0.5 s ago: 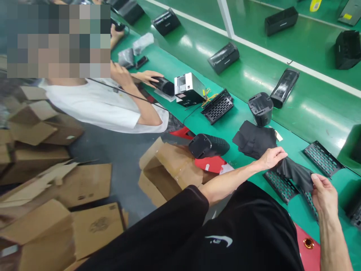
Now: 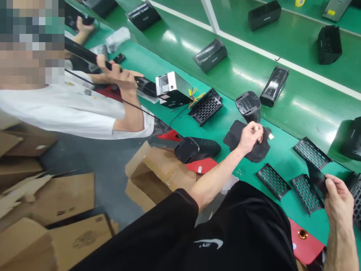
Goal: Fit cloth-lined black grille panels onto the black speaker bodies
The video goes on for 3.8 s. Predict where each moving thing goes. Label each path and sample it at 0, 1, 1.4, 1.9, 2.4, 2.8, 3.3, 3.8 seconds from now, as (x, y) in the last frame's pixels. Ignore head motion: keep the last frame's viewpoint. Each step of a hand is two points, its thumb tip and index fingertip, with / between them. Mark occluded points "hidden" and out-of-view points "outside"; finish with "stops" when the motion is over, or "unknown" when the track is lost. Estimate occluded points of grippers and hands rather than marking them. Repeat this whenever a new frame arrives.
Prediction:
black perforated grille panel: (311, 153) (310, 156) (308, 159) (308, 166) (309, 168) (309, 169) (309, 168) (307, 167)
black cloth sheet: (317, 179) (308, 156) (306, 159) (307, 166) (308, 168) (308, 170) (307, 169) (306, 167)
left hand: (266, 132)/(261, 132) (304, 147)/(307, 140) (304, 144)/(299, 144) (301, 151)/(292, 149) (302, 158)/(295, 154) (302, 155)/(292, 153) (300, 156)/(289, 152) (297, 152)/(288, 151)
right hand: (327, 180)/(326, 178) (320, 162)/(327, 164) (323, 161)/(324, 164) (326, 170)/(326, 170) (316, 167)/(326, 175) (316, 166)/(325, 174) (325, 172)/(324, 172) (325, 175)/(328, 176)

